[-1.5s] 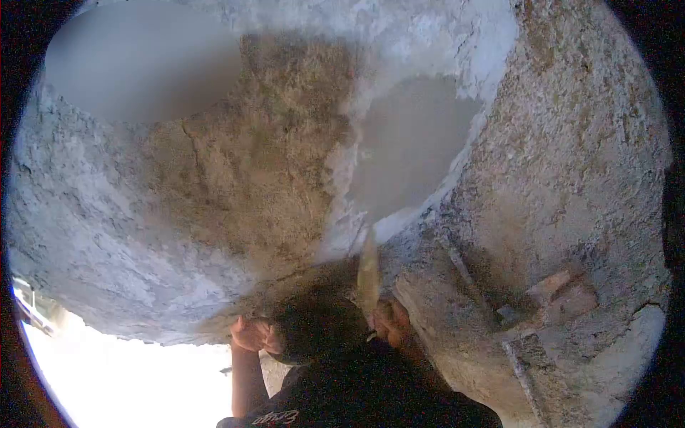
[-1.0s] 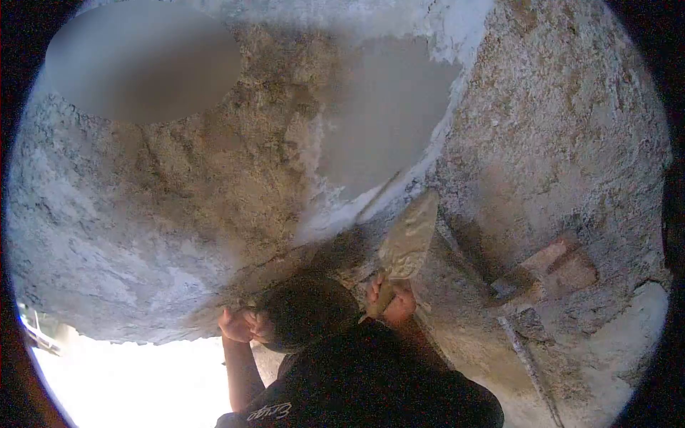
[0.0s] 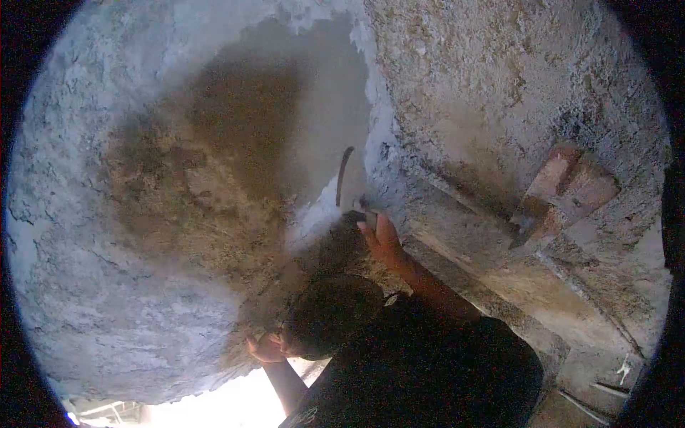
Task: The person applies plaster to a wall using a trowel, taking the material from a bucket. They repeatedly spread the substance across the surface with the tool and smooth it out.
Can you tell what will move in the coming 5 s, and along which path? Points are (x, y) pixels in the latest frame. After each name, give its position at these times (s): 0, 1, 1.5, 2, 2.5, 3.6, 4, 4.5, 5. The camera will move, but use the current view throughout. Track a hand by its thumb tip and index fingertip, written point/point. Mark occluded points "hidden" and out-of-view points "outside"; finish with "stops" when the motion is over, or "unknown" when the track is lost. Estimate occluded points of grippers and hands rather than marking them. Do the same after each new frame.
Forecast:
pointed metal trowel: (353, 186) (362, 178) (360, 223) (342, 216) (365, 190) (371, 217) (351, 200) (372, 213) (361, 225)
left hand: (242, 336)/(281, 332) (241, 340)/(271, 335) (243, 337)/(281, 333) (242, 336)/(278, 342) (239, 338)/(272, 320) stops
right hand: (363, 225)/(372, 211) (370, 215)/(382, 205) (384, 253)/(390, 237) (368, 241)/(376, 222) (373, 225)/(382, 213) (368, 264)/(369, 255) (370, 234)/(379, 226) (383, 248)/(391, 234) (386, 254)/(389, 242)

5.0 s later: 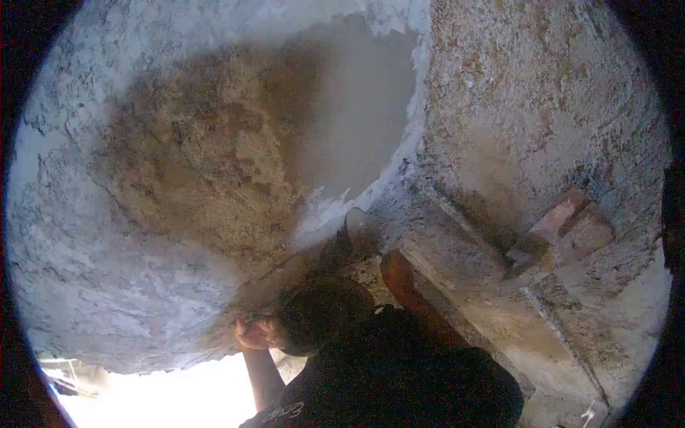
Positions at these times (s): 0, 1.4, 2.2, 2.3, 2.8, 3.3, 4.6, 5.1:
pointed metal trowel: (363, 233) (370, 191) (352, 218) (346, 235) (380, 184) (350, 226) (349, 161) (361, 190)
small black plaster bucket: (322, 316) (322, 318) (317, 315) (318, 314) (317, 316) (317, 315) (300, 326) (306, 321)
left hand: (231, 321)/(265, 313) (229, 321)/(269, 329) (232, 318)/(269, 328) (233, 319)/(271, 331) (232, 321)/(272, 329) (232, 319)/(269, 333) (234, 323)/(260, 338) (233, 321)/(262, 334)
right hand: (381, 265)/(387, 254) (380, 225)/(392, 216) (370, 250)/(379, 233) (366, 264)/(374, 242) (374, 219)/(389, 209) (365, 253)/(372, 239) (356, 222)/(368, 212) (346, 240)/(358, 231)

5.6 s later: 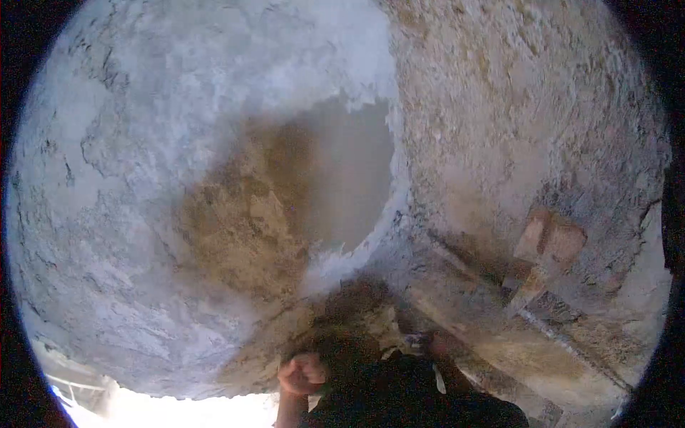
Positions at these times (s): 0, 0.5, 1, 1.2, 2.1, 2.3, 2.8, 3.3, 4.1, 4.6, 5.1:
pointed metal trowel: (410, 323) (432, 338) (453, 351) (436, 328) (358, 357) (334, 363) (385, 323) (391, 283) (380, 246) (396, 240) (386, 260)
small black plaster bucket: (334, 358) (344, 354) (315, 360) (308, 363) (295, 369) (303, 365) (316, 354) (330, 351) stops
left hand: (285, 360)/(304, 367) (338, 348)/(345, 357) (283, 355)/(300, 366) (275, 355)/(287, 367) (268, 351)/(280, 367) (262, 350)/(273, 365) (262, 352)/(272, 367) (267, 347)/(277, 357) (261, 342)/(280, 339) (260, 345)/(279, 357) (262, 345)/(281, 348)
right hand: (423, 337)/(429, 336) (436, 379)/(441, 378) (452, 372)/(457, 366) (451, 358)/(456, 349) (340, 375)/(341, 366) (354, 360)/(350, 351) (417, 347)/(404, 333) (387, 327)/(390, 312) (386, 281)/(391, 273) (390, 277)/(400, 269) (388, 300)/(401, 284)

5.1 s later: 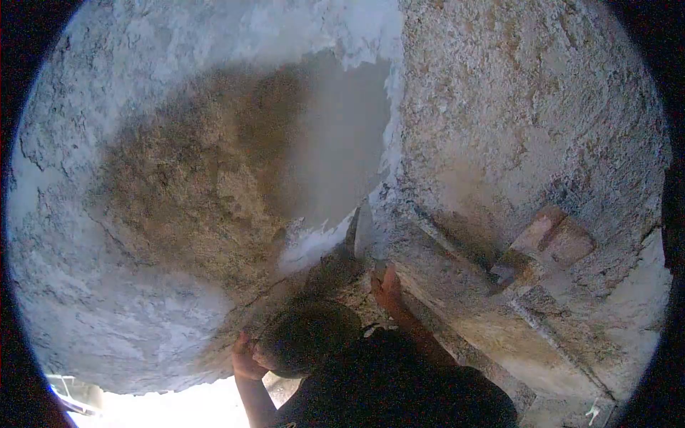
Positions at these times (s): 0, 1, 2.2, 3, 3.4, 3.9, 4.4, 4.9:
pointed metal trowel: (369, 235) (369, 213) hidden hidden (312, 333) (376, 269) (385, 245) (327, 321)
small black plaster bucket: (309, 337) (307, 341) (286, 347) (275, 355) (293, 348) (308, 334) (309, 335) (294, 336)
left hand: (239, 332)/(260, 336) (241, 331)/(263, 334) (243, 353)/(256, 355) (235, 348)/(254, 355) (239, 338)/(259, 354) (267, 337)/(282, 358) (260, 338)/(276, 359) (255, 338)/(270, 357)
right hand: (371, 279)/(385, 262) (371, 256)/(385, 243) (333, 334)/(323, 321) (313, 342)/(313, 339) (333, 340)/(330, 327) (401, 310)/(397, 291) (376, 289)/(381, 277) (380, 318)/(361, 305)

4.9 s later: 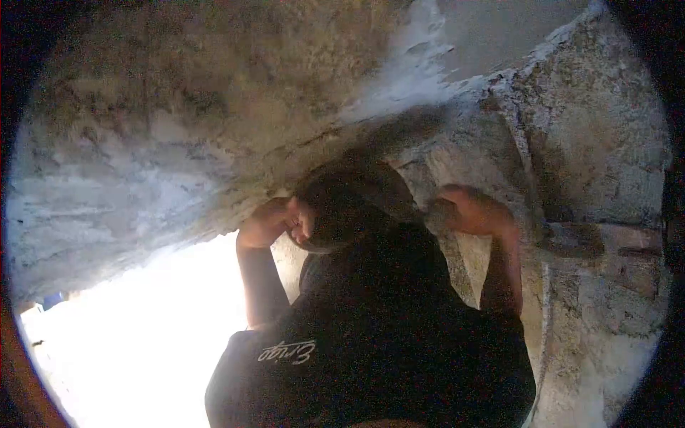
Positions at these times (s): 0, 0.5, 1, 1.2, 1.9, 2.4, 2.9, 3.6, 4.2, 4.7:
pointed metal trowel: (385, 195) hidden hidden hidden (458, 177) (478, 115) (443, 100) (446, 111) (458, 106) (480, 95)
small black plaster bucket: (348, 207) (331, 207) (336, 207) (334, 209) (356, 201) (357, 208) stops
left hand: (291, 199)/(304, 228) (280, 198)/(296, 222) (280, 195)/(296, 222) (277, 196)/(294, 220) (279, 196)/(291, 211) (278, 195)/(288, 193) (278, 189)/(291, 188) (280, 190)/(289, 204) stops
right hand: (449, 217)/(437, 193) (364, 199)/(366, 194) (362, 218)/(357, 209) (378, 214)/(370, 200) (483, 227)/(471, 199) (452, 156)/(459, 151) (431, 141)/(433, 134) (437, 155)/(445, 146) (454, 145)/(461, 139) (471, 140)/(475, 136)

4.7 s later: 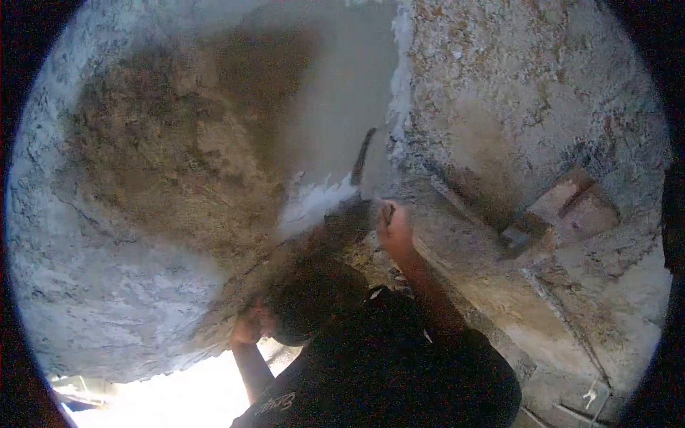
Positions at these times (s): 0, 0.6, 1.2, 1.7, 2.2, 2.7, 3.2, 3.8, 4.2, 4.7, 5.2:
pointed metal trowel: (375, 171) (387, 183) (382, 182) (362, 179) (384, 177) (380, 168) (354, 200) (354, 188) (388, 187) (343, 287) (337, 286)
small black plaster bucket: (316, 302) (311, 301) (309, 304) (315, 303) (314, 303) (315, 303) (312, 302) (310, 304) (311, 303) (302, 305) (290, 312)
left hand: (254, 304)/(264, 312) (254, 305)/(263, 314) (252, 305)/(259, 320) (254, 303)/(261, 311) (252, 306)/(261, 311) (253, 303)/(260, 313) (250, 303)/(263, 317) (254, 303)/(261, 312) (251, 304)/(261, 311) (252, 303)/(262, 313) (253, 308)/(257, 326)
right hand: (382, 212)/(387, 206) (388, 222)/(392, 216) (378, 227)/(384, 219) (366, 217)/(372, 208) (376, 226)/(389, 215) (379, 200)/(387, 197) (368, 220)/(379, 214) (374, 212)/(379, 204) (378, 226)/(382, 218) (390, 296)/(381, 280) (380, 282)/(370, 272)

